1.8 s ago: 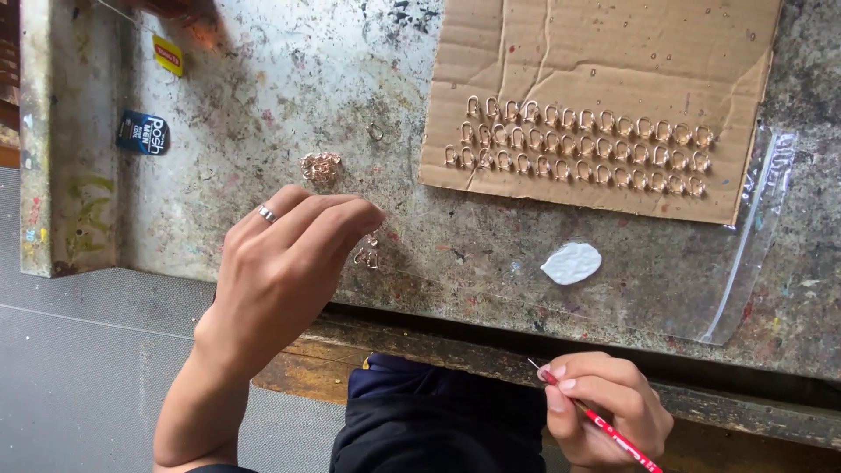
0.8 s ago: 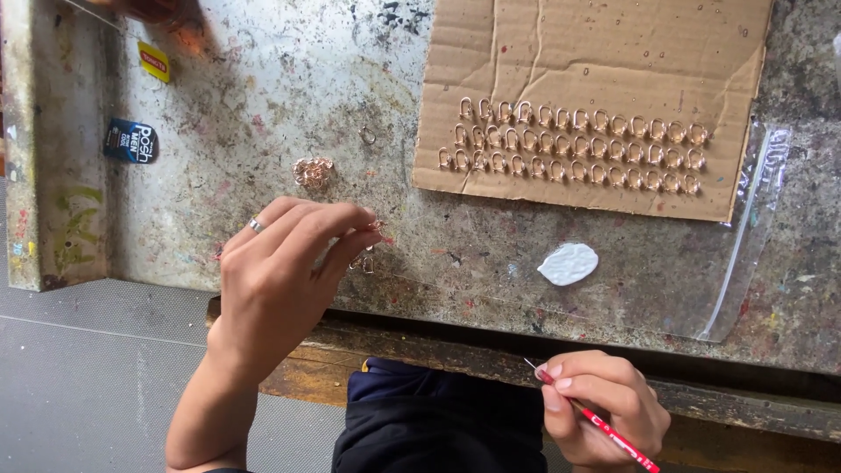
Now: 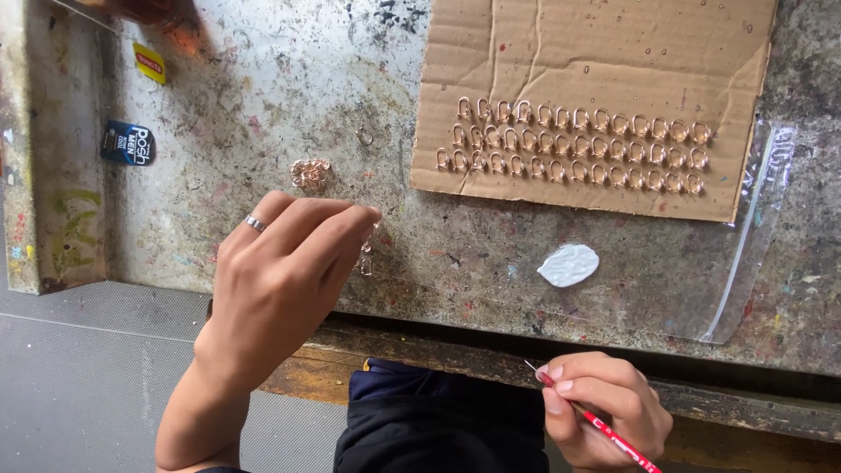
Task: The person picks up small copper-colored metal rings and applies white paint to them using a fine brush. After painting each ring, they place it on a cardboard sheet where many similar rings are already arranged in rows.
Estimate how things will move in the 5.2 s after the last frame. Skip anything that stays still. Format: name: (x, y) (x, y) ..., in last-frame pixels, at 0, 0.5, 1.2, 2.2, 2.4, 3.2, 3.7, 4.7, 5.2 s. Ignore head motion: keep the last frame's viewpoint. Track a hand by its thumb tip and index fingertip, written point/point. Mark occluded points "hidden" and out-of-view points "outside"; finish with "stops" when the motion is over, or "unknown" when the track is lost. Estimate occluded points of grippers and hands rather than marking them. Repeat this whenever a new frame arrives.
red fine-tipped brush: (597, 422) (595, 421) (653, 374) (637, 331) (635, 331) (557, 382) (543, 373) (532, 368) (532, 367)
small copper-colored ring: (376, 225) (430, 288) (497, 367) (479, 331) (479, 330) (473, 318) (470, 319) stops
left hand: (367, 218)/(369, 218) (343, 202)/(356, 197) (488, 364)/(484, 368) (467, 331)/(462, 326) (466, 328)/(462, 326) (458, 315)/(457, 313) stops
right hand: (552, 384)/(565, 390) (553, 385)/(566, 390) (618, 342)/(634, 348) (610, 297)/(626, 311) (608, 297)/(625, 311) (523, 360)/(523, 362) (495, 338)/(506, 343) stops

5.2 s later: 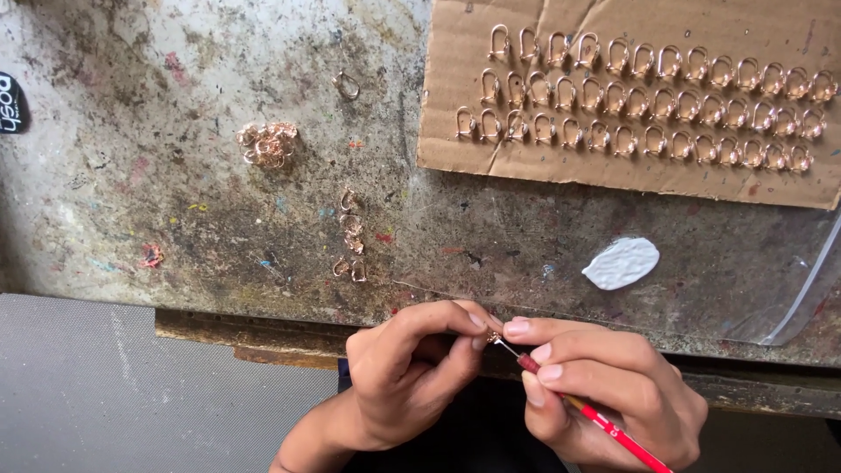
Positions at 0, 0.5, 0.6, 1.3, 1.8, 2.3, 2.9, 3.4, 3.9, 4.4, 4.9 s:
red fine-tipped brush: (587, 410) (586, 409) (585, 411) (586, 410) (580, 412) (586, 408) (775, 366) (749, 348) (663, 420) (589, 403) (586, 400)
right hand: (528, 374)/(548, 373) (530, 372)/(549, 371) (528, 372)/(547, 371) (528, 373)/(547, 373) (523, 378)/(546, 375) (526, 377)/(547, 375) (698, 294)/(730, 315) (684, 281)/(701, 300) (585, 387)/(603, 380) (530, 367)/(551, 370) (527, 366)/(544, 369)

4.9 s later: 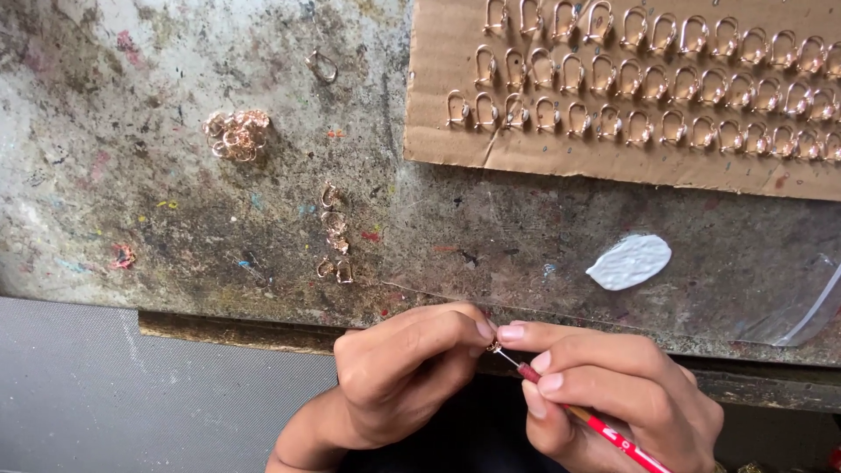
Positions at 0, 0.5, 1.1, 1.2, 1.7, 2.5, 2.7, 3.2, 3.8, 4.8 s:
red fine-tipped brush: (589, 418) (585, 416) (583, 415) (584, 414) (584, 415) (576, 415) stops

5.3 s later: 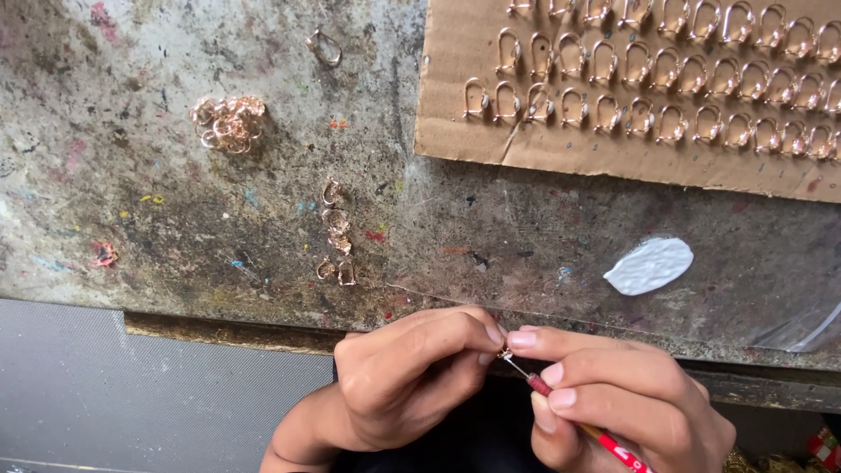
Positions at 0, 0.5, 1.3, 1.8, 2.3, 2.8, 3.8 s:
red fine-tipped brush: (586, 426) (588, 425) (589, 425) (589, 426) (593, 427) (593, 426) outside
small copper-colored ring: (505, 353) (505, 353) (506, 349) (505, 350) (504, 350) (504, 352) (508, 390)
left hand: (486, 349)/(487, 337) (483, 347)/(488, 337) (482, 350)/(485, 335) (481, 348)/(485, 335) (480, 349)/(483, 335) (477, 351)/(483, 337) (483, 378)/(502, 375)
right hand: (538, 396)/(561, 399) (541, 394)/(565, 398) (543, 395)/(566, 396) (541, 398)/(566, 399) (545, 396)/(569, 398) (546, 391)/(571, 398) outside

